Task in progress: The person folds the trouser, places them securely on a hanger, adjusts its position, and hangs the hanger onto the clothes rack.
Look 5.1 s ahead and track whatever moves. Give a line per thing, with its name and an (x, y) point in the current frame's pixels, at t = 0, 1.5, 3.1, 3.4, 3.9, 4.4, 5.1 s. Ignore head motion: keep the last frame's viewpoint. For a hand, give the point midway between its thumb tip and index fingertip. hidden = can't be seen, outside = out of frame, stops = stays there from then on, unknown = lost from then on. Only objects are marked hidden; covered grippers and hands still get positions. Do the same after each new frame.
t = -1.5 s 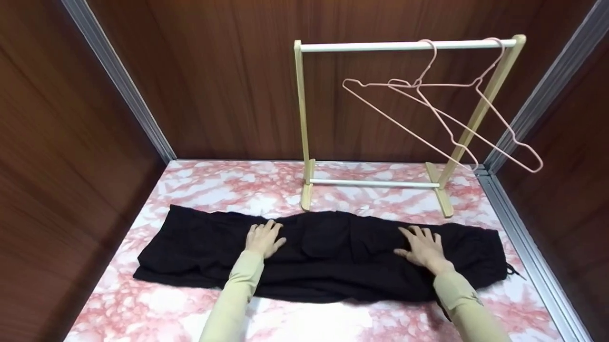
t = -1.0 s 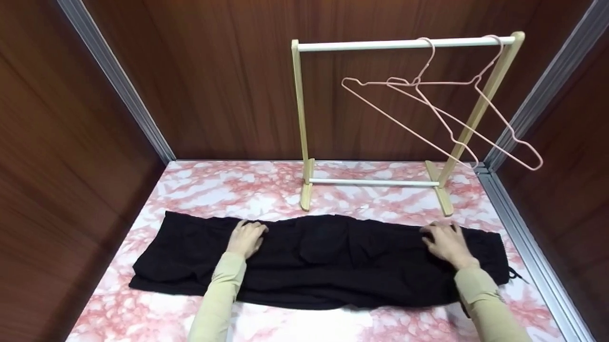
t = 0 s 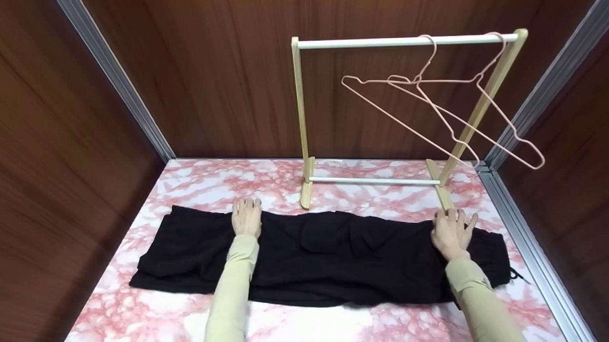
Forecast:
black cargo trousers: (324, 259) (326, 245) (324, 244) (325, 243) (328, 246) stops
left hand: (264, 209) (334, 236) (370, 261) (366, 254) (365, 248) (372, 272) (363, 274)
right hand: (440, 218) (375, 248) unknown

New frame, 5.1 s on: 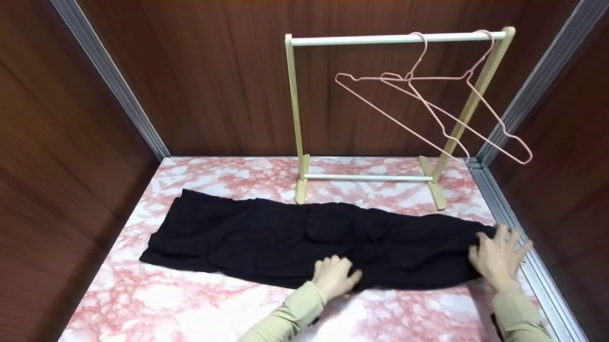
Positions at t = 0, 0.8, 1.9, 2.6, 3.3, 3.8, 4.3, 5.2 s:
left hand: (357, 268) (342, 233) (344, 197) (361, 241) (352, 272) (350, 272) (365, 279) (361, 286)
right hand: (478, 235) (416, 216) (414, 213) (394, 247) (388, 280) (399, 276) unknown

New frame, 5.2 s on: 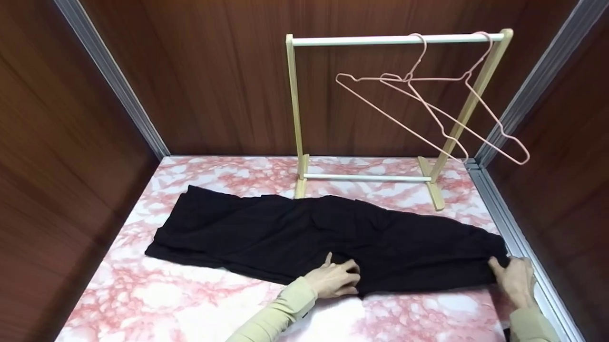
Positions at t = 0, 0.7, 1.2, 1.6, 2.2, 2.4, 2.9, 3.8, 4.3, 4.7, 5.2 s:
black cargo trousers: (329, 243) (331, 244) (336, 245) (335, 245) (336, 246) (336, 246) (336, 246) (339, 252) stops
left hand: (360, 285) (361, 282) (361, 281) (361, 282) (354, 274) (347, 263) (251, 219) (187, 244) (165, 242) (149, 243) (158, 254)
right hand: (506, 255) (496, 250) (511, 247) (519, 248) (506, 240) (450, 234) (419, 244) unknown

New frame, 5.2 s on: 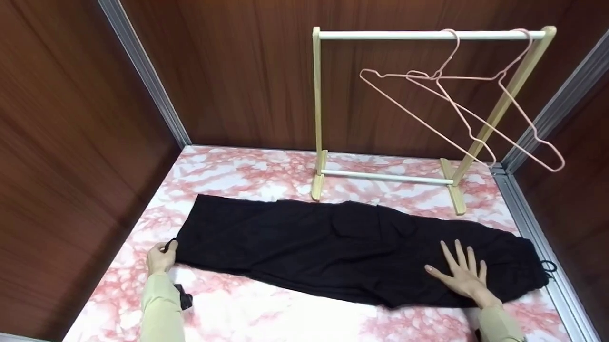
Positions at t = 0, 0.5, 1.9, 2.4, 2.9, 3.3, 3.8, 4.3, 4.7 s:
black cargo trousers: (352, 253) (350, 254) (351, 254) (351, 254) (351, 254) (352, 254) (355, 255) (361, 255) (367, 254)
left hand: (177, 240) (161, 238) (255, 225) (193, 234) (183, 243) (186, 234) (199, 223) (219, 211) (244, 213)

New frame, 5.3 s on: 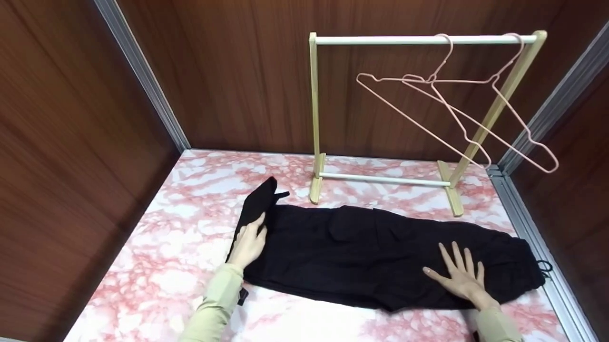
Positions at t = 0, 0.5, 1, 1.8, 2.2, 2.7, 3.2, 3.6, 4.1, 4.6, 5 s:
left hand: (271, 215) (292, 208) (313, 220) (324, 233) (328, 248) (319, 246) (308, 235) (290, 218) (267, 218) stops
right hand: (437, 251) (437, 252) (436, 253) (437, 253) (437, 252) (434, 246) (367, 246) (340, 239) (329, 238) (327, 236) (326, 232)

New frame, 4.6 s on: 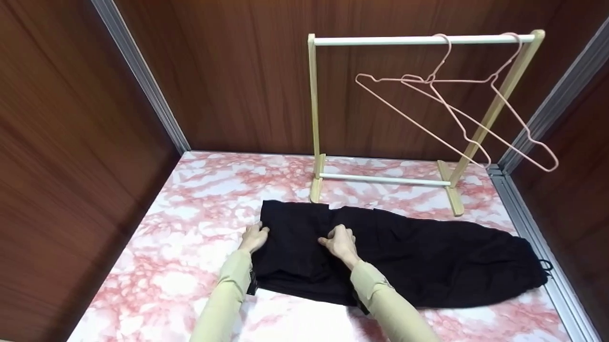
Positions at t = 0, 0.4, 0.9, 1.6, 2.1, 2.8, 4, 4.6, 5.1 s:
black cargo trousers: (380, 257) (380, 258) (383, 257) (390, 259) (391, 259) (385, 259) (393, 259) (395, 260) (375, 258)
left hand: (268, 221) (266, 220) (270, 220) (283, 227) (285, 230) (279, 223) (291, 220) (299, 226) (280, 222)
right hand: (327, 236) (326, 233) (337, 225) (376, 243) (375, 234) (367, 221) (405, 216) (406, 236) (389, 235)

